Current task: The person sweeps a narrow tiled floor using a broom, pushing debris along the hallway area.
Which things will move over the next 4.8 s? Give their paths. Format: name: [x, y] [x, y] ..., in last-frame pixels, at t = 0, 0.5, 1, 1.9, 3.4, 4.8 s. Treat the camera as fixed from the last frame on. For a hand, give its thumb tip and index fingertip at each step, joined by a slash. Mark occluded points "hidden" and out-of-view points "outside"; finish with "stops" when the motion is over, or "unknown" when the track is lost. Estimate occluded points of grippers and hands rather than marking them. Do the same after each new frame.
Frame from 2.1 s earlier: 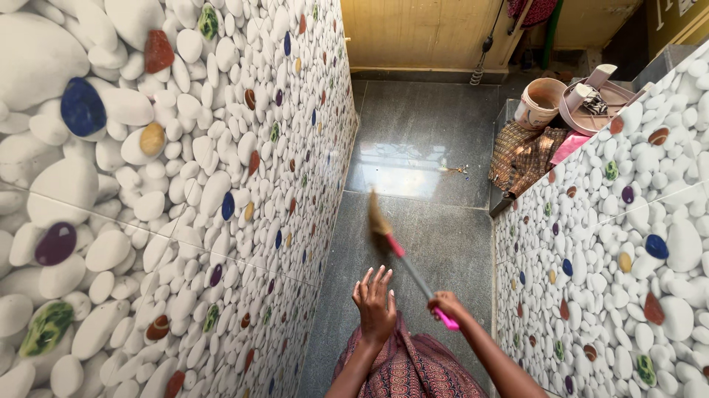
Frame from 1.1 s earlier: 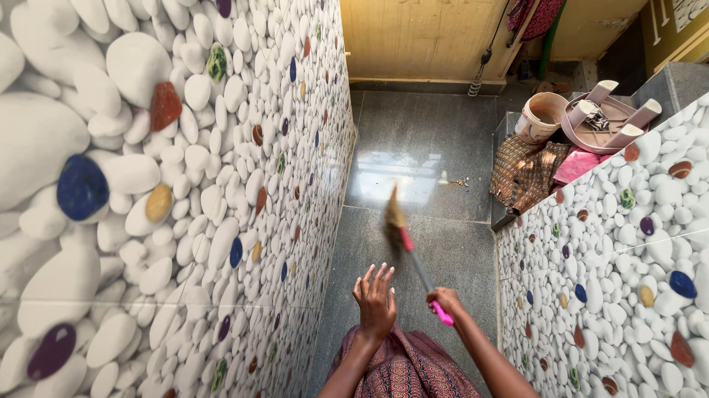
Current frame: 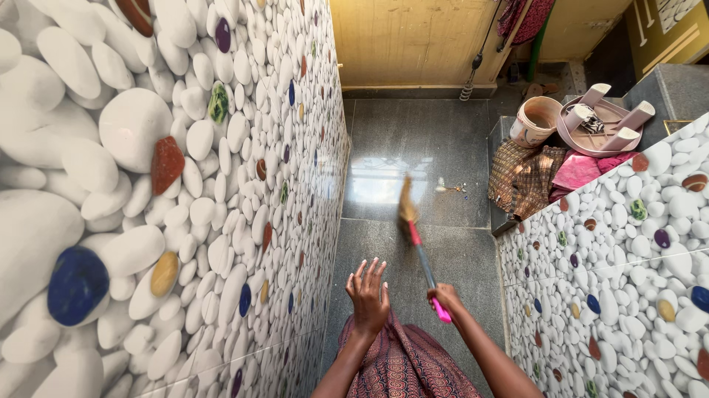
grass broom with pink and grey handle: [418, 243] [362, 247] [405, 234] [404, 235] [351, 248] [412, 206]
left hand: [385, 286]/[383, 264] [373, 278]/[371, 255] [367, 280]/[365, 258] [367, 282]/[363, 262] [371, 279]/[369, 256] [390, 239]/[373, 217]
right hand: [424, 293]/[424, 292] [391, 299]/[388, 294] [404, 285]/[406, 285] [405, 281]/[406, 280] [383, 301]/[383, 300] [413, 254]/[414, 251]

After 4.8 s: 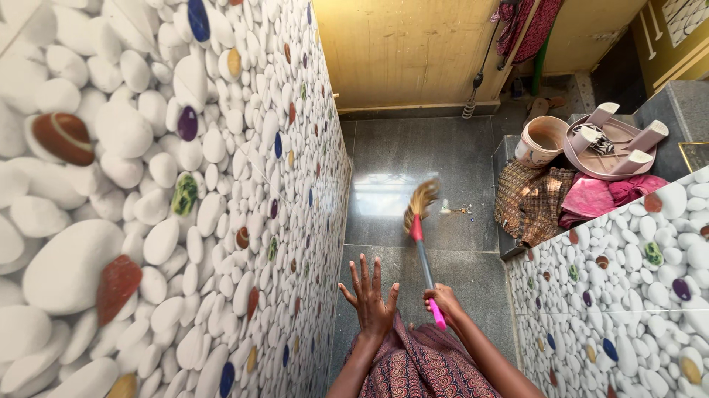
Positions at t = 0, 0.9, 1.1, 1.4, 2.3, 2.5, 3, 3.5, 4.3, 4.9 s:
grass broom with pink and grey handle: [419, 242] [425, 244] [414, 231] [371, 244] [384, 224] [371, 238] [431, 224] [367, 241] [387, 236] [433, 253]
left hand: [396, 284]/[377, 261] [392, 291]/[382, 265] [389, 287]/[377, 261] [401, 277]/[392, 250] [398, 260]/[389, 234] [397, 261]/[388, 235] [394, 262]/[385, 235] [401, 265]/[394, 239] [410, 276]/[402, 249] [409, 281]/[400, 254]
right hand: [422, 293]/[422, 290] [425, 292]/[425, 291] [424, 296]/[425, 292] [411, 295]/[411, 295] [409, 280]/[406, 277] [407, 290]/[405, 291] [423, 272]/[426, 273] [404, 292]/[402, 294] [418, 297]/[416, 295] [448, 302]/[448, 302]

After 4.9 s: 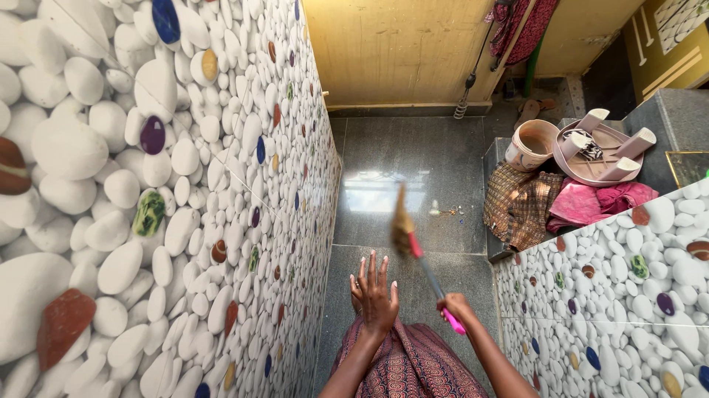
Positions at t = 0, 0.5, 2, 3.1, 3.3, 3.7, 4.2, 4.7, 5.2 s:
grass broom with pink and grey handle: [419, 255] [367, 235] [407, 209] [407, 199] [403, 186] [351, 187] [411, 183] [365, 160] [416, 170]
left hand: [393, 284]/[385, 258] [388, 274]/[381, 247] [373, 233]/[367, 207] [365, 207]/[359, 181] [365, 206]/[358, 180] [367, 205]/[362, 180] [373, 193]/[369, 168] [382, 176]/[379, 151] [390, 172]/[387, 147]
right hand: [433, 305]/[433, 305] [401, 297]/[400, 294] [408, 251]/[408, 252] [400, 241]/[401, 242] [397, 243]/[399, 239] [374, 240]/[373, 239] [410, 223]/[412, 226] [389, 214]/[390, 214] [416, 209]/[416, 211]

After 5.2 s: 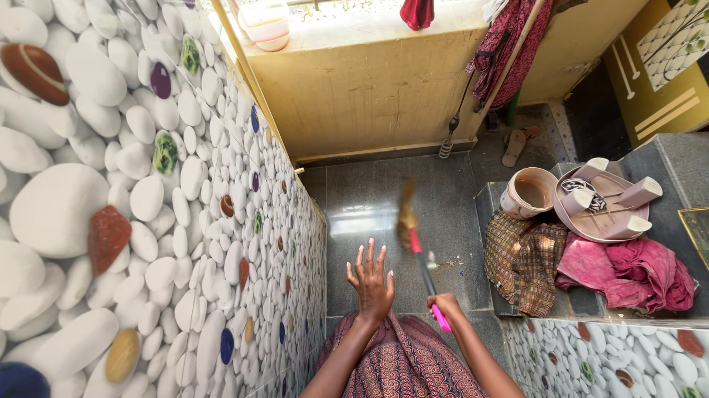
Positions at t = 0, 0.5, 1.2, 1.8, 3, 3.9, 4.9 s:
grass broom with pink and grey handle: [418, 251] [384, 241] [419, 236] [348, 231] [368, 221] [330, 200] [341, 194]
left hand: [389, 274]/[383, 247] [389, 274]/[382, 247] [387, 259]/[380, 233] [382, 246]/[374, 220] [370, 233]/[364, 208] [365, 213]/[357, 189] [361, 210]/[353, 185]
right hand: [423, 300]/[423, 302] [400, 300]/[402, 295] [416, 280]/[419, 279] [384, 268]/[386, 268] [392, 263]/[392, 265] [369, 229]/[371, 233] [376, 221]/[377, 223]

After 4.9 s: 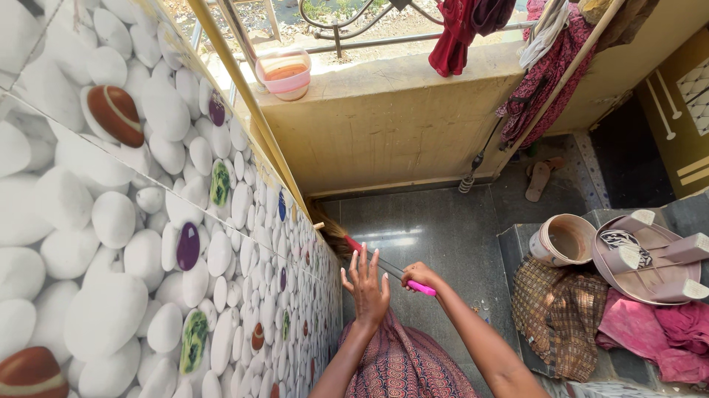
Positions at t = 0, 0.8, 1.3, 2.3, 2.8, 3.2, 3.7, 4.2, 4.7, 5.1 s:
grass broom with pink and grey handle: [359, 249] [359, 250] [398, 259] [357, 252] [385, 259] [393, 261] [406, 253] [393, 279] [417, 251] [349, 253]
left hand: [385, 277]/[376, 251] [396, 272]/[389, 246] [398, 275]/[393, 248] [390, 280]/[383, 254] [393, 282]/[386, 255] [395, 281]/[388, 255] [393, 280]/[387, 254] [400, 279]/[393, 253] [392, 275]/[385, 249] [390, 270]/[382, 245]
right hand: [398, 280]/[398, 282] [396, 282]/[398, 287] [418, 301]/[417, 304] [390, 275]/[389, 279] [408, 300]/[410, 302] [412, 287]/[415, 297] [415, 319]/[422, 313] [413, 315]/[415, 317] [431, 310]/[436, 308] [389, 287]/[390, 289]

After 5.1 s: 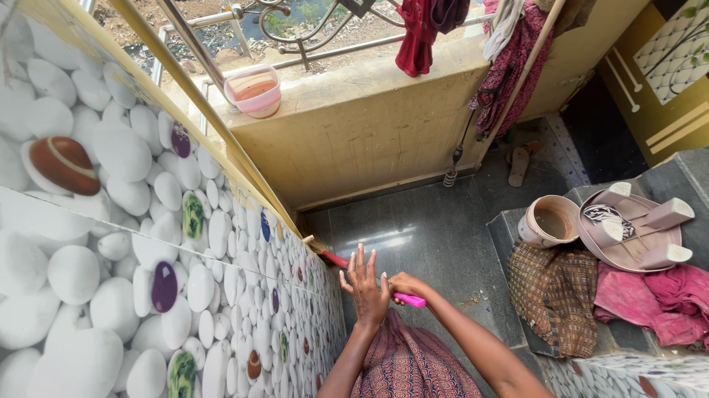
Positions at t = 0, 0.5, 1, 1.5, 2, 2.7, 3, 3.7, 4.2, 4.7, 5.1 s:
grass broom with pink and grey handle: [342, 263] [397, 258] [427, 249] [443, 254] [461, 248] [470, 292] [435, 263] [469, 300] [393, 284] [405, 306] [477, 304]
left hand: [384, 276]/[372, 251] [374, 271]/[363, 248] [388, 276]/[378, 252] [404, 289]/[399, 263] [405, 289]/[401, 264] [432, 309]/[431, 282] [430, 315]/[426, 288] [433, 324]/[429, 296] [427, 330]/[421, 301] [422, 336]/[414, 308] [419, 342]/[411, 316]
right hand: [387, 291]/[387, 293] [420, 292]/[420, 294] [427, 291]/[427, 293] [452, 291]/[449, 294] [453, 278]/[456, 285] [459, 320]/[467, 329] [434, 320]/[438, 325] [461, 341]/[466, 346] [421, 356]/[424, 357] [436, 361]/[440, 363] [471, 358]/[473, 360]

